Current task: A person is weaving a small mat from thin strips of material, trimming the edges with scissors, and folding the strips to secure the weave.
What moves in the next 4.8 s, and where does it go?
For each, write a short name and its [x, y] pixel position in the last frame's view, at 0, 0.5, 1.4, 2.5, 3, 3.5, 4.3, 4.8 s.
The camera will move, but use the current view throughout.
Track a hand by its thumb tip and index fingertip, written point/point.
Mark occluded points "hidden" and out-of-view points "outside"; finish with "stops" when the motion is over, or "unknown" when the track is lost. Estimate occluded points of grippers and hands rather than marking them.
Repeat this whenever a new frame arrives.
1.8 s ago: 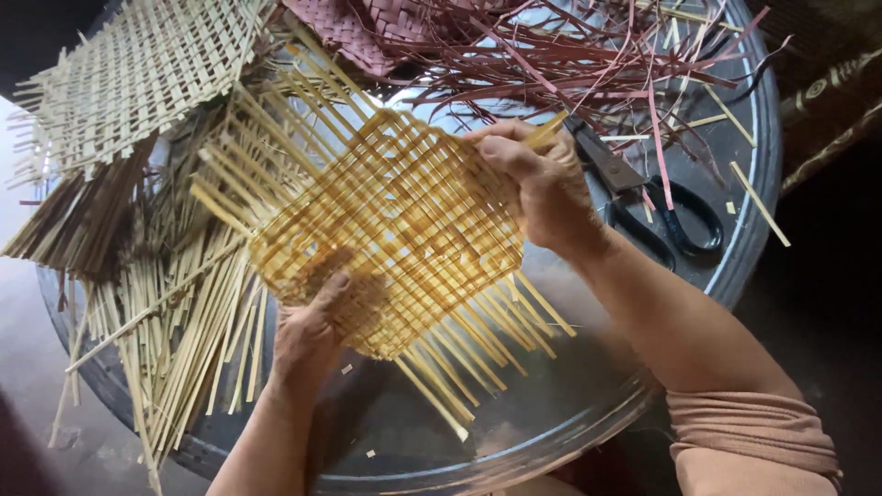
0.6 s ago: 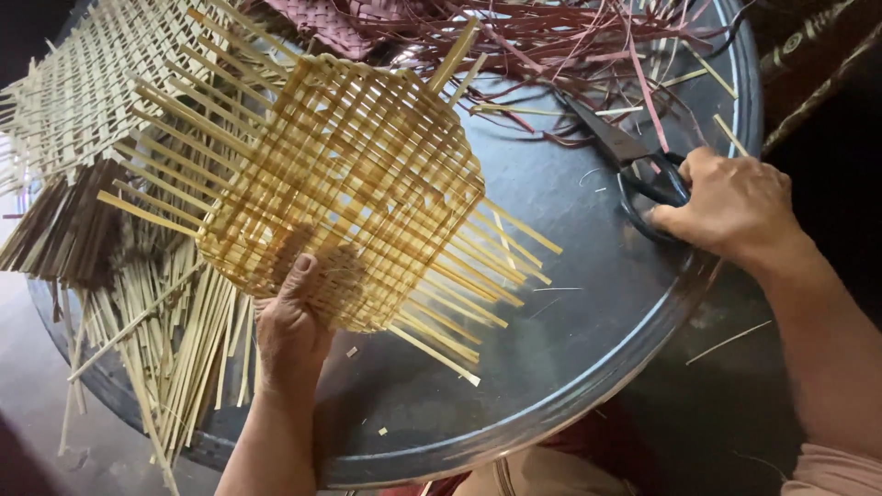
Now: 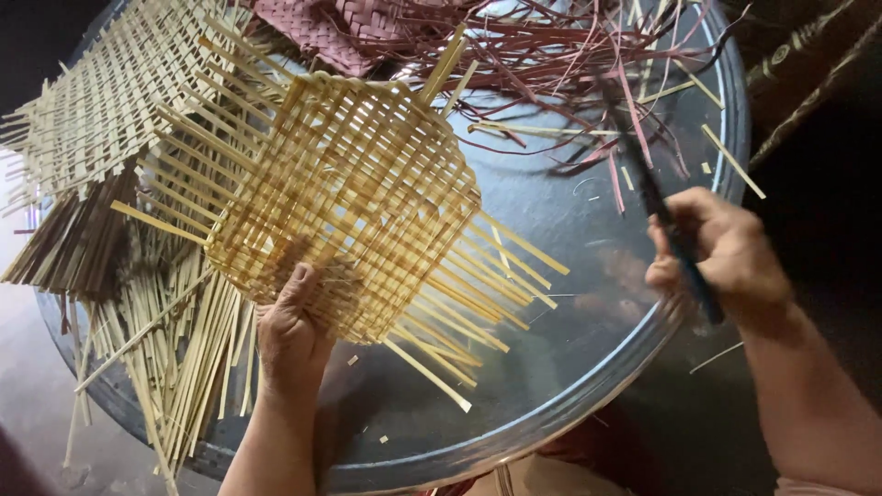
small woven straw mat with loose side strips: [345, 209] [356, 217] [353, 222] [338, 210] [362, 217] [368, 224] [369, 225] [358, 221]
black-handled scissors: [661, 214] [590, 232] [588, 227] [574, 233] [559, 233] [559, 235] [547, 237] [557, 239]
left hand: [339, 306]/[313, 267] [312, 279]/[305, 259] [326, 305]/[313, 305] [293, 284]/[288, 254] [320, 285]/[305, 263] [329, 294]/[309, 273] [330, 288]/[318, 273] [316, 280]/[306, 268]
right hand: [643, 275]/[656, 226] [584, 287]/[585, 237] [611, 258]/[602, 267] [586, 279]/[570, 245] [569, 292]/[556, 239] [580, 284]/[560, 239] [556, 279]/[554, 254] [563, 292]/[562, 246]

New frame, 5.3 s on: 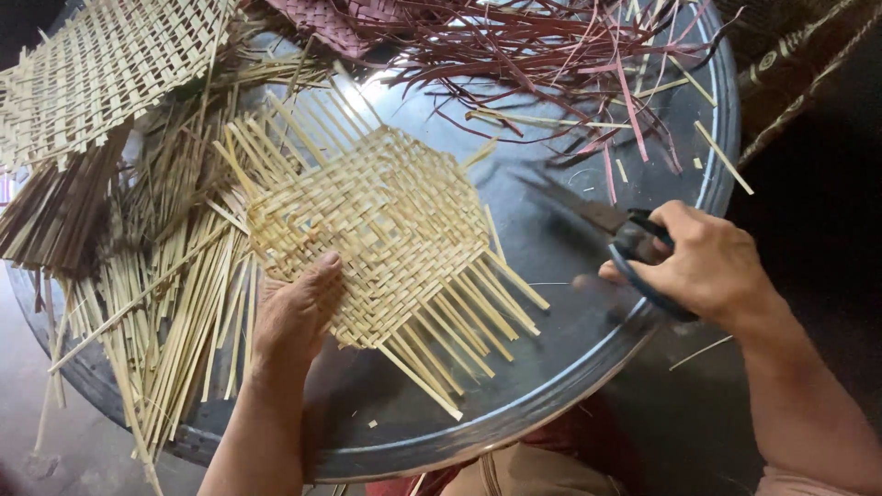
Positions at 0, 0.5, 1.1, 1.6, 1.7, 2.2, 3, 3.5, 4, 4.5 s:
small woven straw mat with loose side strips: [369, 237] [367, 247] [375, 287] [403, 286] [403, 286] [403, 286] [403, 286] [403, 286] [403, 286] [422, 299]
black-handled scissors: [617, 227] [581, 234] stops
short pale straw strip: [724, 157] [724, 157] [724, 157] [735, 152] [743, 147] [580, 243] [392, 150] [373, 170] [348, 175] [329, 218]
left hand: [333, 263]/[340, 257] [317, 284]/[296, 314] [312, 383]/[347, 377] outside/[443, 424] [425, 438]/[436, 395] [560, 244]/[557, 210] [350, 169]/[353, 180] [364, 179]/[370, 186] [341, 187]/[343, 176] [398, 215]/[388, 215]
right hand: [605, 276]/[655, 235] [592, 273]/[625, 240] [623, 256]/[632, 224] [744, 185]/[743, 182] [761, 187]/[752, 184] [622, 264]/[616, 256] [441, 134]/[441, 146] [463, 140]/[492, 135] [686, 93]/[689, 93] [651, 91]/[643, 85]

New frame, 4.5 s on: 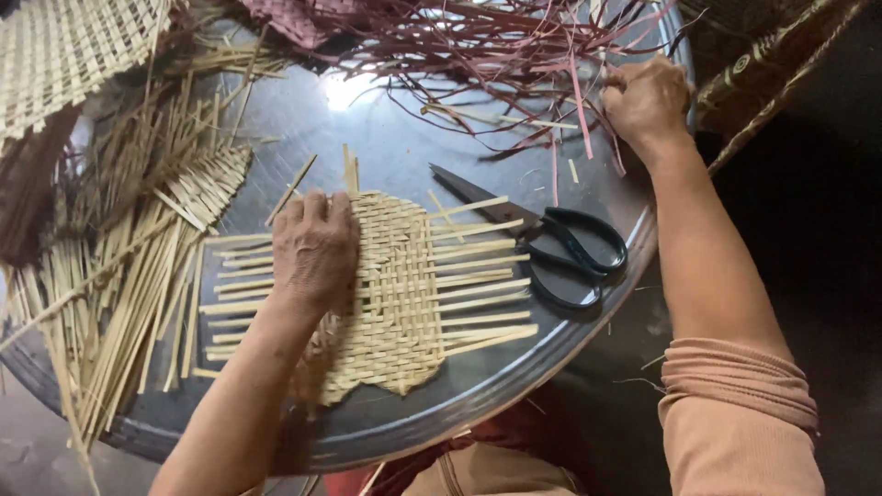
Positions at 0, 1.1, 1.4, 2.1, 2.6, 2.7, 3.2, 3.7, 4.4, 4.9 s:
long pale straw strip: hidden [598, 52] [598, 82] [400, 451] [378, 437] [383, 444] [407, 466] [407, 421] [527, 411] [531, 487]
left hand: [347, 212]/[337, 211] [303, 417]/[269, 388] [308, 434]/[287, 415] [360, 445]/[359, 419] [293, 471]/[282, 448] [309, 471]/[301, 457] [346, 474]/[336, 455] [314, 462]/[316, 424] [393, 456]/[404, 438] [395, 454]/[400, 463]
right hand: [611, 88]/[604, 81] [612, 79]/[627, 80] [632, 111]/[625, 94] [452, 438]/[434, 444] [455, 393]/[444, 400] [436, 411]/[433, 412] [452, 462]/[449, 463] [488, 384]/[498, 401] [492, 415]/[483, 403] [444, 468]/[441, 449]

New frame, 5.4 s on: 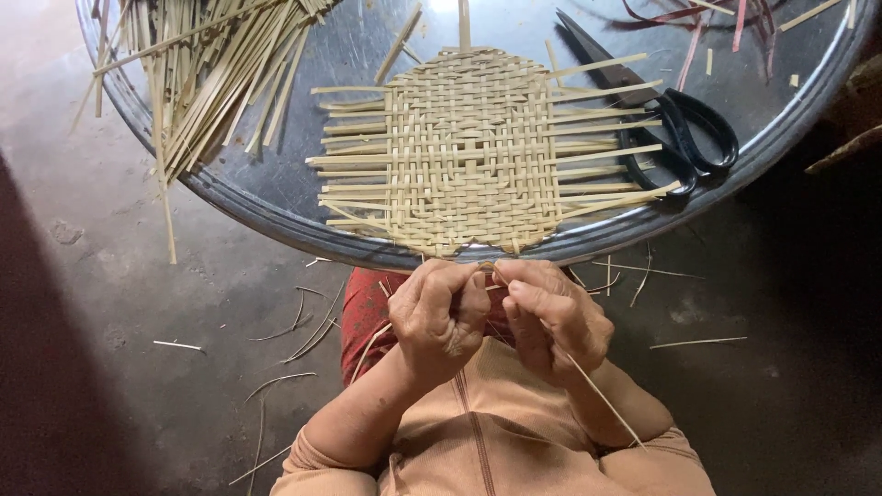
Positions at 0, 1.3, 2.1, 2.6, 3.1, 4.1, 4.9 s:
long pale straw strip: [576, 366] [544, 270] [508, 312] [631, 287] [510, 336] hidden [472, 365]
left hand: [478, 272]/[478, 273] [492, 337]/[493, 346] [491, 321]/[484, 299] [468, 304]/[462, 311] [486, 335]/[486, 341] [480, 355]/[472, 353] [462, 383]/[455, 382]
right hand: [510, 305]/[510, 295] [513, 330]/[511, 308] [497, 319]/[494, 321] [505, 291]/[502, 287] [517, 323]/[521, 328] [494, 340]/[485, 346] [492, 357]/[481, 352]

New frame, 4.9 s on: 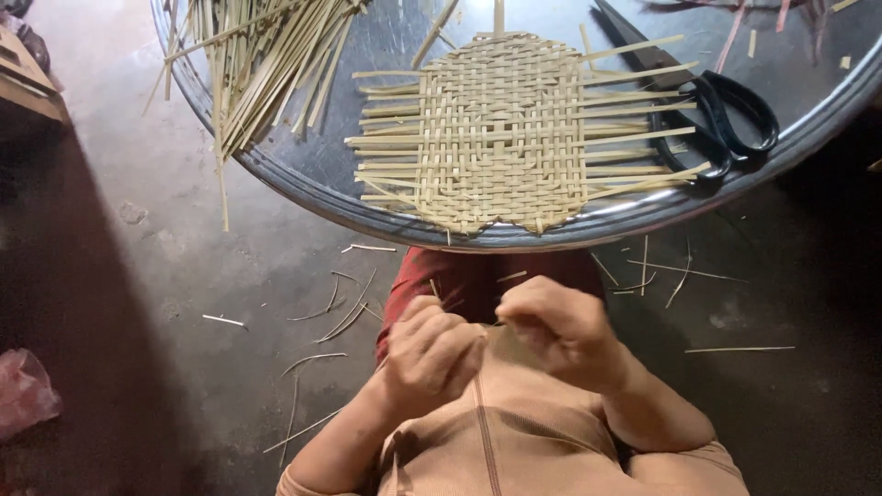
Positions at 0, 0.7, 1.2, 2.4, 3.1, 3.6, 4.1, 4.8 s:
small woven straw mat with loose side strips: [500, 132] [500, 132] [503, 138] [531, 147] [494, 151] [492, 154] [494, 169] [495, 156]
long pale straw strip: [493, 325] [595, 315] [499, 396] [713, 111] [544, 37] [550, 30] [553, 66] outside
left hand: [483, 340]/[476, 339] [290, 45]/[302, 21] [482, 77]/[467, 63] [505, 73]/[499, 44] [500, 42]/[504, 57] [493, 82]/[508, 49] [500, 91]/[505, 80] [492, 83]/[500, 60]
right hand: [513, 319]/[502, 315] [694, 320]/[727, 311] [562, 386]/[545, 376] outside [534, 96]/[533, 98] [532, 97]/[541, 94] [536, 100]/[540, 79] outside

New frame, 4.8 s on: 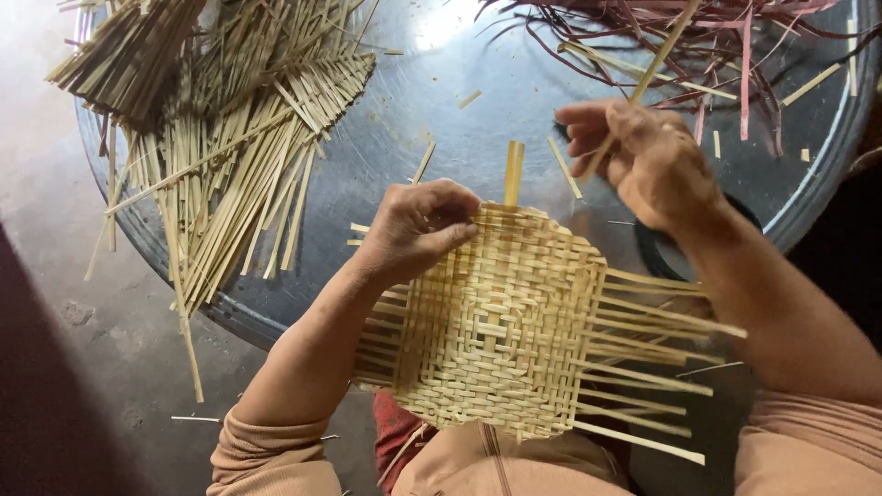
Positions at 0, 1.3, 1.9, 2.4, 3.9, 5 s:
long pale straw strip: [641, 88] [536, 114] [543, 117] [547, 113] [532, 127] [543, 217]
left hand: [474, 230]/[479, 209] [473, 225]/[484, 212] [474, 221]/[481, 206] [470, 224]/[479, 218] [468, 227]/[481, 220] [483, 211]/[483, 204]
right hand: [609, 112]/[566, 112] [490, 167]/[494, 162] [494, 169]/[498, 165] [485, 184]/[489, 169] [479, 205]/[479, 187] [503, 205]/[512, 209]

